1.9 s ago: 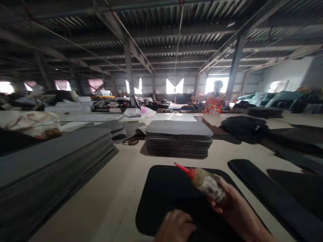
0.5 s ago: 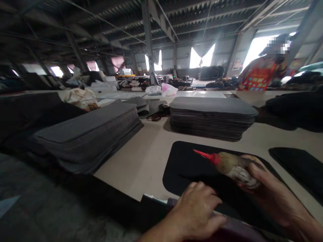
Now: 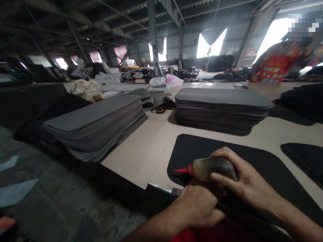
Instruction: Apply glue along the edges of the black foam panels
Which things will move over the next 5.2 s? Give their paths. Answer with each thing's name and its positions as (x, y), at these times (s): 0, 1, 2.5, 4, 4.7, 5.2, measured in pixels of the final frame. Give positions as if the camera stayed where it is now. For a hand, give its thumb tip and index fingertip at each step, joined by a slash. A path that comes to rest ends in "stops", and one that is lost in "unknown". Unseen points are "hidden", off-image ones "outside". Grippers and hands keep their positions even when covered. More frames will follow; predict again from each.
glue bottle with red nozzle: (212, 169) (202, 171) (198, 163) (194, 137) (197, 138) (196, 135)
left hand: (228, 211)/(228, 197) (237, 215)/(235, 185) (240, 215)/(232, 182) (241, 219)/(228, 187) (238, 218)/(228, 188) (237, 217)/(226, 188)
right hand: (213, 173)/(213, 161) (204, 170)/(206, 167) (198, 162)/(202, 158) (196, 139)/(197, 135) (197, 140)/(199, 136) (198, 137)/(199, 133)

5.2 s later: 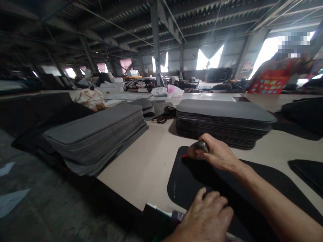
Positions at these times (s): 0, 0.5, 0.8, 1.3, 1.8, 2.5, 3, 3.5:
glue bottle with red nozzle: (198, 149) (200, 145) (198, 143) (201, 141) (265, 153) outside outside outside
left hand: outside/(234, 213) outside/(234, 213) outside/(234, 213) outside/(233, 212) (230, 238)/(232, 209) (231, 232)/(234, 209) (234, 232)/(232, 208) (225, 224)/(227, 206)
right hand: (200, 152)/(201, 147) (201, 147)/(203, 143) (198, 144)/(200, 140) (203, 142)/(205, 138) (267, 154)/(268, 149) outside outside outside

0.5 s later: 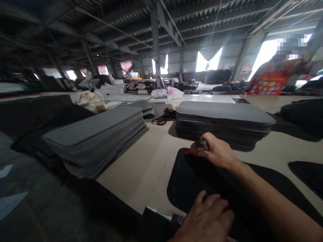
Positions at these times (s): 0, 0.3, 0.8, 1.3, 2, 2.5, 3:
glue bottle with red nozzle: (199, 147) (198, 144) (201, 143) (263, 154) outside outside outside
left hand: outside/(234, 216) outside/(234, 216) outside/(233, 215) (230, 241)/(231, 212) (231, 235)/(234, 211) (234, 236)/(232, 210) (225, 227)/(226, 208)
right hand: (200, 149)/(202, 145) (198, 145)/(200, 141) (203, 144)/(204, 140) (266, 156)/(267, 151) outside outside outside

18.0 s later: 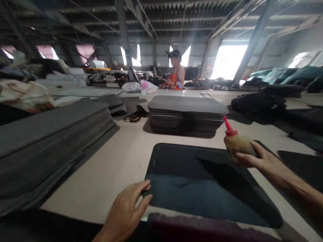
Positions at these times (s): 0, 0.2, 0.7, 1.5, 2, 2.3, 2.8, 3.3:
glue bottle with red nozzle: (239, 147) (230, 178) (197, 191) (176, 196) (174, 193) (172, 193) (173, 192) (188, 189)
left hand: (147, 196)/(149, 184) (143, 191)/(142, 174) (150, 203)/(139, 167) (148, 205)/(145, 171) (148, 206)/(145, 171) (148, 206)/(145, 171) (148, 205)/(145, 171) (148, 204)/(145, 171)
right hand: (235, 158)/(235, 148) (230, 187)/(226, 168) (196, 197)/(198, 178) (177, 199)/(176, 191) (178, 193)/(176, 190) (176, 192)/(174, 191) (177, 191)/(176, 192) (190, 188)/(190, 187)

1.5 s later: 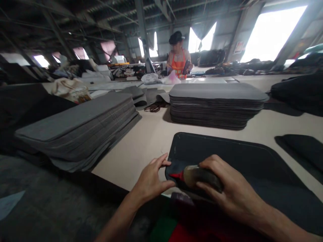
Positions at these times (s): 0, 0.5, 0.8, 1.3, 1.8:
glue bottle with red nozzle: (200, 178) (198, 175) (197, 174) (198, 173) (214, 173)
right hand: (201, 181)/(200, 173) (202, 176)/(201, 173) (200, 175)/(199, 173) (202, 174)/(202, 174) (216, 173)/(217, 171)

